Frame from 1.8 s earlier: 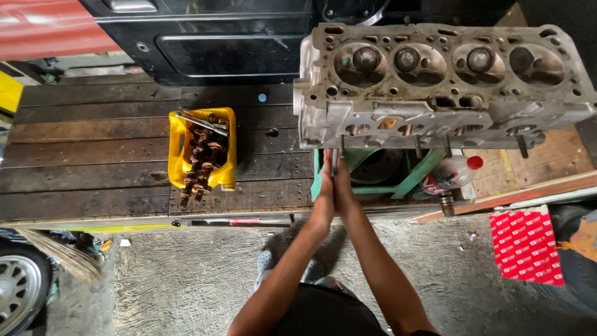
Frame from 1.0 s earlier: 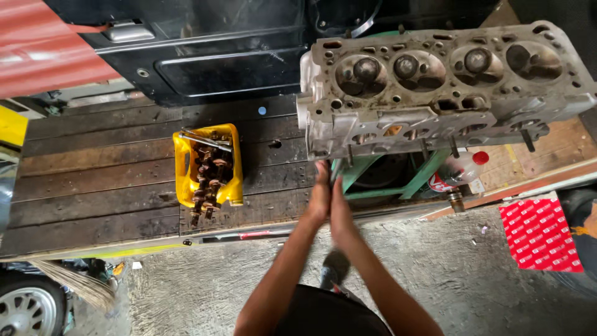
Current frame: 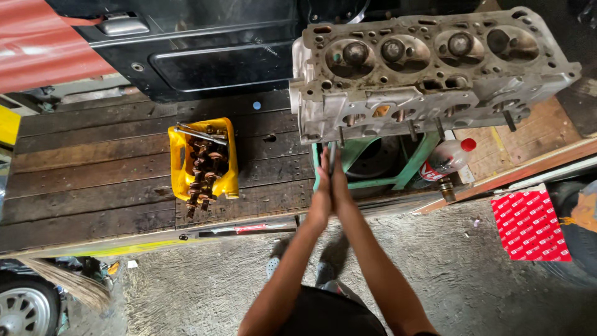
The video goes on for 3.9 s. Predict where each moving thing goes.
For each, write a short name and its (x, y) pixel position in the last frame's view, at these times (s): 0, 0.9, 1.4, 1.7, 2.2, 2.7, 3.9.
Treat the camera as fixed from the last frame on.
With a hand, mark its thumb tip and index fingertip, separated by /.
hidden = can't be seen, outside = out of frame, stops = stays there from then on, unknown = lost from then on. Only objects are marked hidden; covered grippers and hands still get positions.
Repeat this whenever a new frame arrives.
left hand: (317, 168)/(324, 150) (311, 150)/(319, 140) (313, 159)/(319, 150) (317, 168)/(322, 152) (318, 169)/(318, 157) (319, 175)/(322, 163) (314, 156)/(318, 141)

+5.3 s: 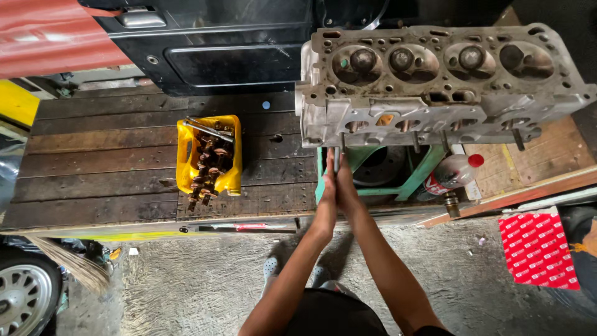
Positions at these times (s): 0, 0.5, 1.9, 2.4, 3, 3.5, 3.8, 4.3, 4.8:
thin grey valve-lapping hose: (337, 160) (330, 160) (329, 169) (333, 168) (333, 166) (336, 166) (336, 167) (338, 169) (334, 174)
left hand: (320, 172)/(324, 154) (316, 173)/(325, 160) (317, 149)/(336, 158) (318, 159)/(335, 159) (324, 157)/(339, 159) (322, 164)/(333, 164) (326, 156)/(336, 159) (329, 162)/(338, 163) (324, 163)/(332, 165)
right hand: (340, 156)/(320, 156) (339, 160)/(327, 166) (338, 172)/(327, 170) (341, 167)/(327, 162) (342, 166)/(336, 166) (342, 156)/(325, 158) (345, 167)/(329, 167) (344, 175)/(328, 172) (342, 178)/(326, 174)

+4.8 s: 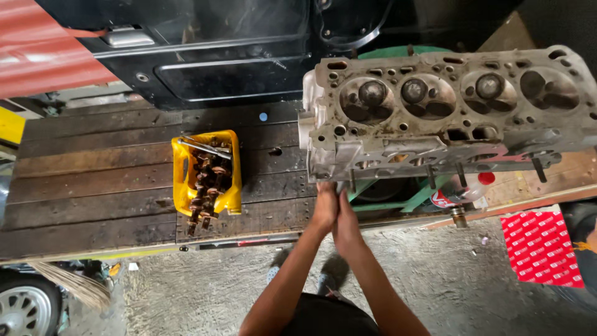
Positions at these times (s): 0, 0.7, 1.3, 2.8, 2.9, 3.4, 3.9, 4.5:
left hand: (328, 178)/(337, 177) (325, 197)/(330, 182) (320, 185)/(331, 173) (329, 171)/(344, 171) (334, 171)/(352, 175) (329, 169)/(346, 177) (338, 167)/(356, 177) (335, 178)/(349, 181)
right hand: (348, 193)/(331, 188) (346, 171)/(330, 168) (346, 180)/(327, 178) (351, 198)/(336, 188) (349, 203)/(336, 190) (343, 202)/(331, 189) (346, 199)/(341, 185) (346, 195)/(334, 185)

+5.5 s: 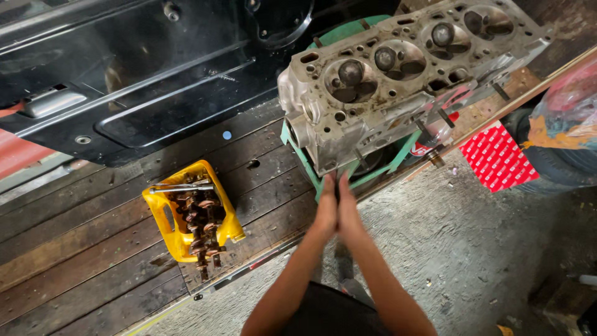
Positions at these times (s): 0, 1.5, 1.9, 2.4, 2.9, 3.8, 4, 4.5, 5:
left hand: (324, 176)/(331, 166) (329, 175)/(334, 177) (322, 177)/(330, 179) (325, 178)/(327, 167) (326, 184)/(325, 166) (324, 177)/(329, 168) (336, 202)/(329, 182) (343, 200)/(338, 181) (311, 175)/(323, 184)
right hand: (348, 179)/(334, 177) (348, 172)/(327, 175) (350, 179)/(328, 177) (349, 177)/(328, 176) (346, 179)/(327, 181) (347, 187)/(331, 184) (336, 167)/(320, 170) (341, 164)/(322, 166) (355, 196)/(333, 189)

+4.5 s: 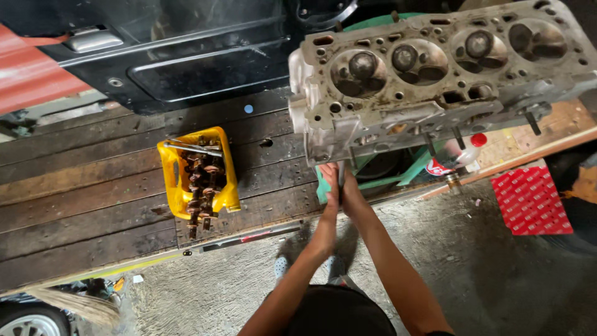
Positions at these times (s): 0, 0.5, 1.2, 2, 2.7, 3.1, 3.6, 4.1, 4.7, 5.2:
left hand: (328, 194)/(333, 174) (315, 163)/(327, 175) (322, 193)/(323, 171) (322, 180)/(327, 164) (328, 163)/(341, 159) (324, 172)/(329, 160) (322, 184)/(325, 166) (328, 187)/(322, 170) (321, 179)/(328, 162) (319, 168)/(330, 168)
right hand: (345, 159)/(328, 157) (343, 194)/(327, 181) (345, 166)/(326, 164) (347, 178)/(330, 172) (350, 169)/(332, 160) (346, 166)/(327, 162) (344, 169)/(328, 167) (341, 168)/(327, 166) (344, 177)/(328, 170) (342, 185)/(326, 177)

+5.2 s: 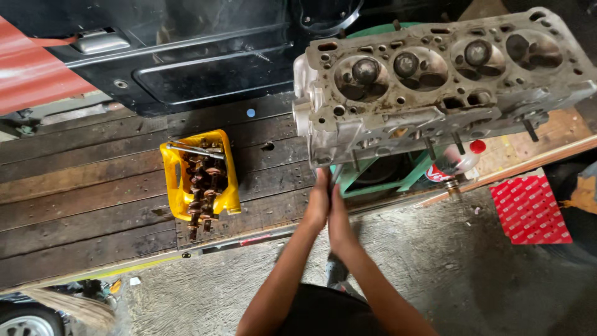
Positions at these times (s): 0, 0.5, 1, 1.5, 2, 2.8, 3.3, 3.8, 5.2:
right hand: (342, 188)/(327, 180) (339, 182)/(325, 178) (336, 187)/(323, 182) (346, 193)/(324, 187) (332, 181)/(320, 178) (333, 176)/(323, 174) (336, 177)/(324, 170) (338, 168)/(323, 166) (339, 162)/(321, 164)

